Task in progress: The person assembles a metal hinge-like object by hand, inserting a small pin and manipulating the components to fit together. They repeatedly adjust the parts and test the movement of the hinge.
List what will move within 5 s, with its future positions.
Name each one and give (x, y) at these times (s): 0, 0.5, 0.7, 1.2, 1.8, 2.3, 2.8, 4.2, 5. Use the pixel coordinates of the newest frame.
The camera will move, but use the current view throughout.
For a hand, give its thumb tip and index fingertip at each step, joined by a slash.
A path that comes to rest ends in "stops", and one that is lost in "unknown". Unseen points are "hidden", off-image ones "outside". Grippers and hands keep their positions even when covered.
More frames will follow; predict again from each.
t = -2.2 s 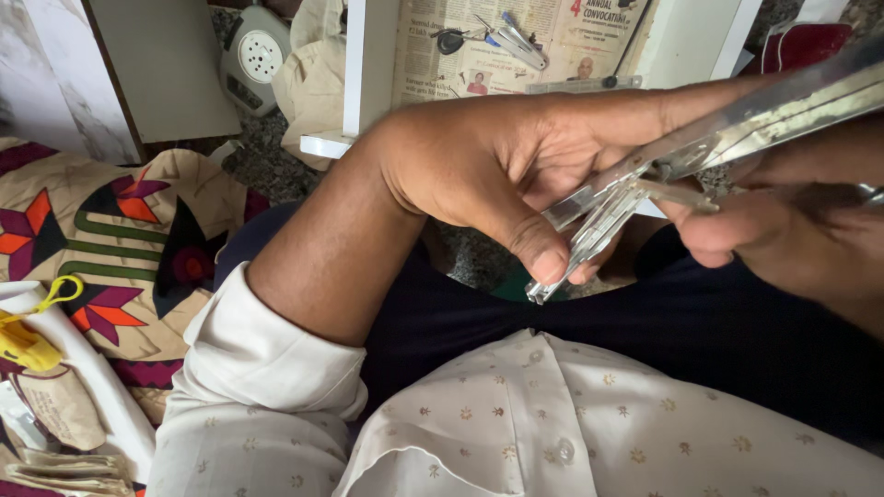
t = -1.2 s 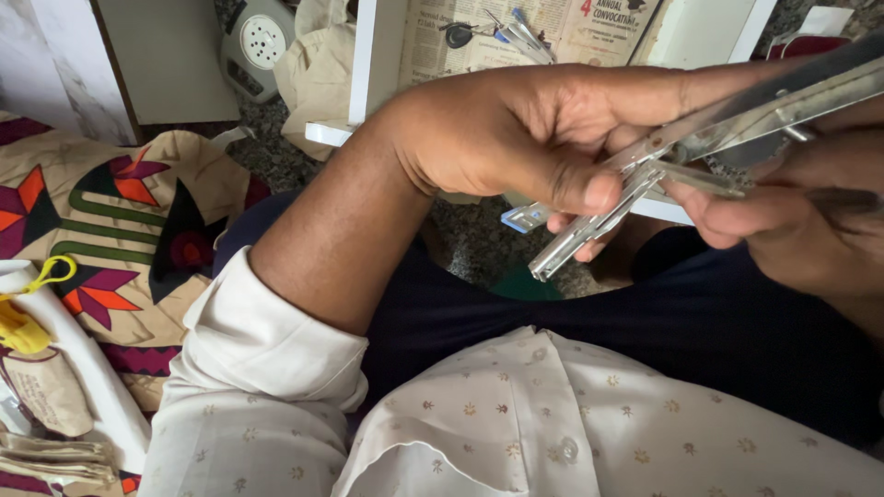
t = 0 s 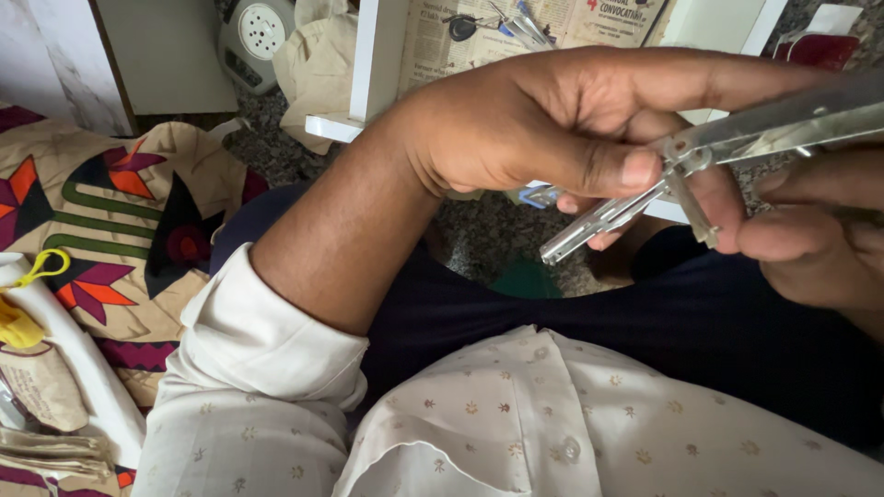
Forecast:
large metal stapler with blue tips: (682, 152) (686, 60) (653, 46) (678, 51) (686, 49) (678, 56) (686, 58) (670, 54) (686, 61)
steel nail: hidden hidden hidden (740, 161) (732, 154) (765, 168) (729, 200) (745, 231) (683, 236)
left hand: (655, 186)/(760, 105) (656, 78)/(682, 58) (642, 20)/(642, 55) (664, 55)/(655, 111) (673, 72)/(662, 111) (657, 62)/(565, 90) (670, 77)/(738, 30) (656, 53)/(647, 93) (664, 74)/(652, 95)
right hand: (738, 220)/(746, 174) (752, 215)/(784, 150) (759, 226)/(795, 162) (708, 227)/(715, 167) (725, 205)/(730, 155) (753, 234)/(773, 195) (711, 222)/(713, 179) (744, 309)/(729, 242) (668, 302)/(676, 267)

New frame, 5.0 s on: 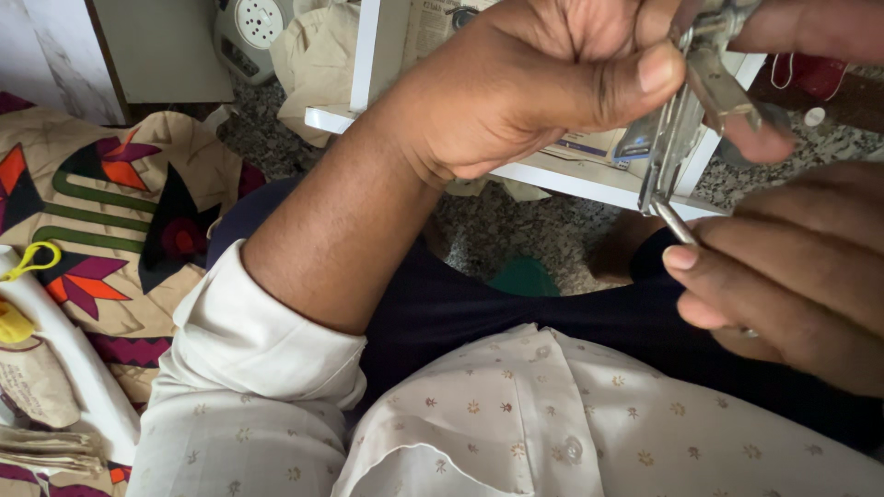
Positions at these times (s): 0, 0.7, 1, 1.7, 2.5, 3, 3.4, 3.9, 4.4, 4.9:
large metal stapler with blue tips: (695, 62) (710, 92) (711, 92) (712, 67) (706, 84) (718, 109) (692, 107) (675, 138) (667, 143) (663, 149)
steel nail: (687, 240) (703, 233) (704, 236) (729, 217) outside (789, 153) (853, 156) (877, 162) outside outside
left hand: (671, 75)/(659, 97) (665, 111)/(728, 30) (668, 105)/(730, 23) (663, 91)/outside (745, 93)/(674, 64) (751, 96)/(753, 59) (720, 116)/(764, 107) (726, 142)/(766, 130) (728, 144)/(754, 138) (731, 147)/(750, 136)
right hand: (670, 306)/(680, 272) (681, 278)/(689, 251) (683, 288)/(684, 254) (698, 265)/(710, 238) (872, 189)/outside (773, 230)/(812, 179) (812, 227)/(874, 180) (849, 223)/outside outside outside

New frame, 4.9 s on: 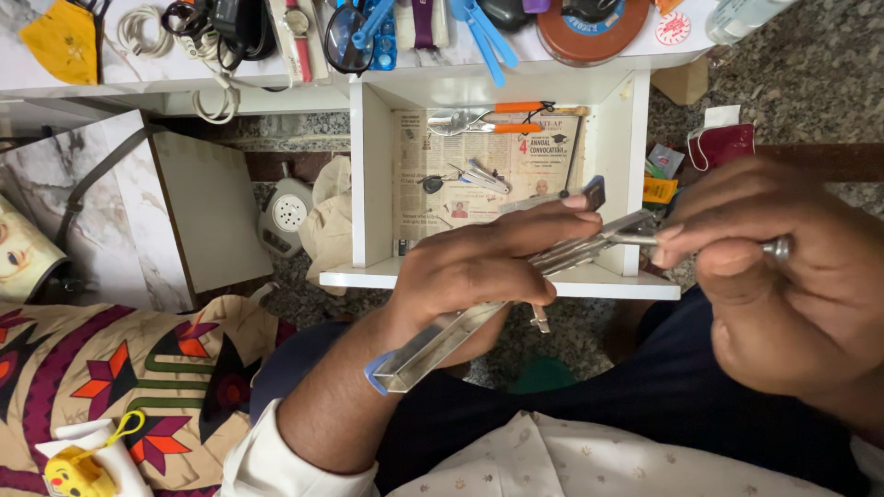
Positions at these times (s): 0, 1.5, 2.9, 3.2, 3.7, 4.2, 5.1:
large metal stapler with blue tips: (500, 297) (499, 256) (491, 252) (483, 252) (488, 259) (489, 268) (496, 277)
steel nail: (677, 243) (609, 257) (605, 260) (616, 238) (600, 251) (632, 268) (629, 278)
left hand: (549, 285)/(546, 283) (530, 266)/(521, 247) (521, 262)/(512, 252) (514, 246)/(510, 250) (519, 267)/(519, 258) (508, 262)/(516, 258) (522, 270)/(529, 264)
right hand: (708, 258)/(692, 239) (606, 310)/(618, 272) (624, 306)/(625, 277) (643, 269)/(633, 245) (632, 288)/(622, 256) (673, 312)/(658, 273) (648, 329)/(640, 288)

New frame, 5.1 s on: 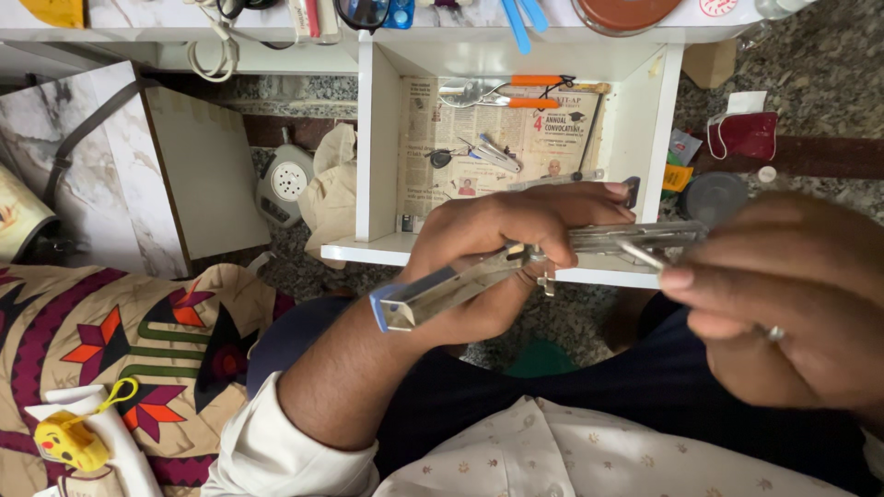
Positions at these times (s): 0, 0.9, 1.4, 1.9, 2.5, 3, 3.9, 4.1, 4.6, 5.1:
large metal stapler with blue tips: (525, 257) (539, 269) (542, 262) (540, 258) (546, 256) (541, 265) (548, 261) stops
steel nail: (660, 265) (647, 277) (634, 267) (654, 276) (659, 275) (659, 284) (633, 277) (628, 271) (651, 279) (639, 279)
left hand: (555, 251)/(561, 245) (562, 261)/(583, 259) (573, 262)/(583, 258) (574, 255)/(571, 257) (579, 265)/(575, 255) (583, 271)/(568, 272) (589, 277)/(575, 265) (582, 273)/(574, 260) (582, 273)/(572, 263) (585, 273)/(568, 267)
right hand: (676, 319)/(673, 276) (674, 335)/(658, 289) (663, 324)/(645, 278) (678, 329)/(665, 288) (696, 325)/(680, 279) (691, 346)/(679, 298) (664, 349)/(638, 295) (667, 341)/(643, 291) (682, 342)/(666, 293) (674, 347)/(646, 295)

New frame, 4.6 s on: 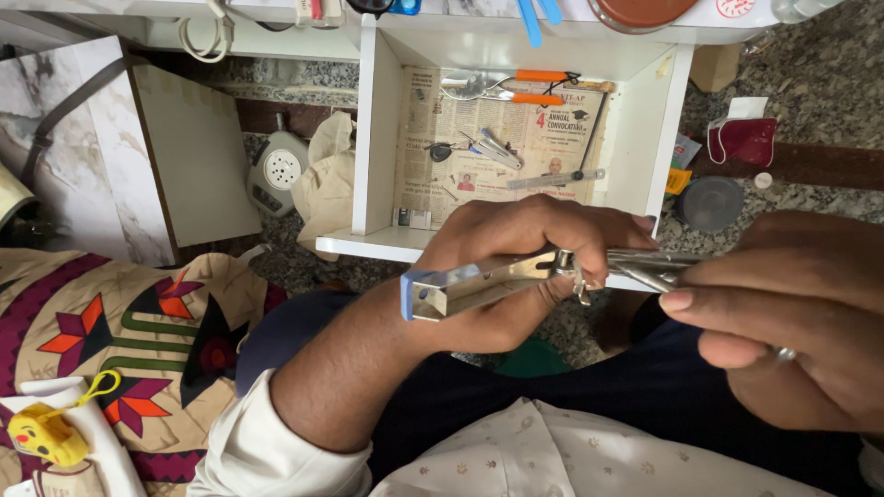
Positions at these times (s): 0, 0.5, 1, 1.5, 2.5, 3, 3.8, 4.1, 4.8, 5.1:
large metal stapler with blue tips: (558, 261) (559, 262) (561, 261) (557, 259) (558, 235) (561, 242) (575, 234) (576, 236) (575, 238) (559, 230)
steel nail: (663, 286) (651, 285) (640, 278) (715, 288) (765, 305) (777, 303) (659, 322) (656, 319) (654, 321) (724, 315)
left hand: (594, 278)/(587, 267) (598, 277)/(583, 271) (597, 278)/(589, 267) (594, 277)/(582, 270) (563, 250)/(566, 234) (555, 245)/(577, 247) (570, 241)/(587, 237) (576, 246)/(583, 243) (568, 240)/(590, 238) (554, 223)/(584, 221)
right hand: (691, 350)/(680, 301) (684, 355)/(660, 302) (677, 350)/(653, 292) (769, 363)/(737, 300) (673, 247)/(702, 189) (684, 244)/(707, 189) (638, 280)/(605, 253) (638, 272)/(607, 245) (635, 276)/(614, 250) (669, 281)/(675, 240)

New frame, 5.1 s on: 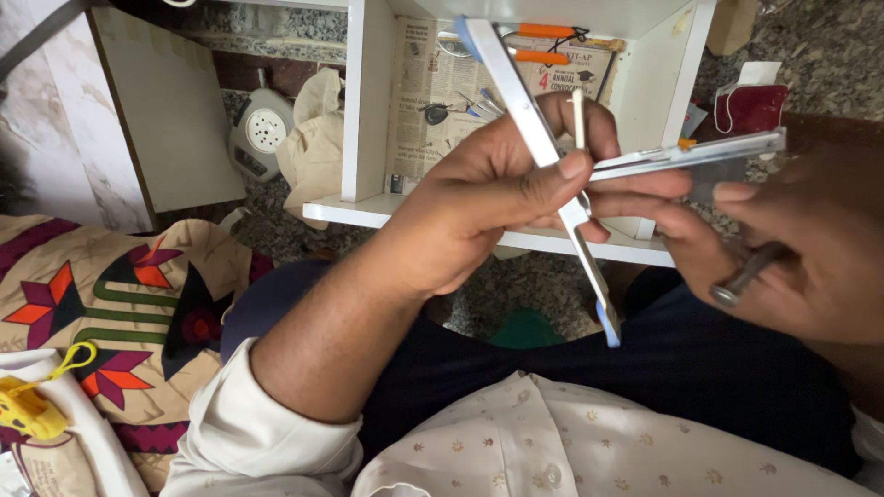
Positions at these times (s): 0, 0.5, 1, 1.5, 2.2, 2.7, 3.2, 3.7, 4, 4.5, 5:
large metal stapler with blue tips: (583, 171) (566, 198) (566, 191) (570, 148) (498, 186) (519, 141) (587, 212) (570, 218) (614, 218) (634, 251) (664, 268)
steel nail: (746, 273) (838, 264) (829, 265) (692, 152) (666, 122) (651, 134) (762, 251) (721, 336) (737, 363) (746, 409) (760, 431)
left hand: (580, 160)/(610, 163) (587, 225)/(623, 164) (589, 209)/(637, 166) (565, 172)/(571, 132) (468, 177)/(468, 172) (505, 145)/(506, 135) (572, 242)/(599, 224) (576, 259)/(576, 246) (597, 262)/(601, 258) (611, 275)/(626, 273) (582, 268)/(611, 266)
right hand: (687, 240)/(698, 195) (740, 197)/(726, 165) (737, 194)/(725, 162) (634, 152)/(632, 169) (622, 129)/(623, 129) (601, 152)/(607, 142) (663, 240)/(665, 216) (650, 351)/(681, 279) (653, 371)/(664, 327) (674, 379)/(655, 324) (692, 353)/(662, 293)

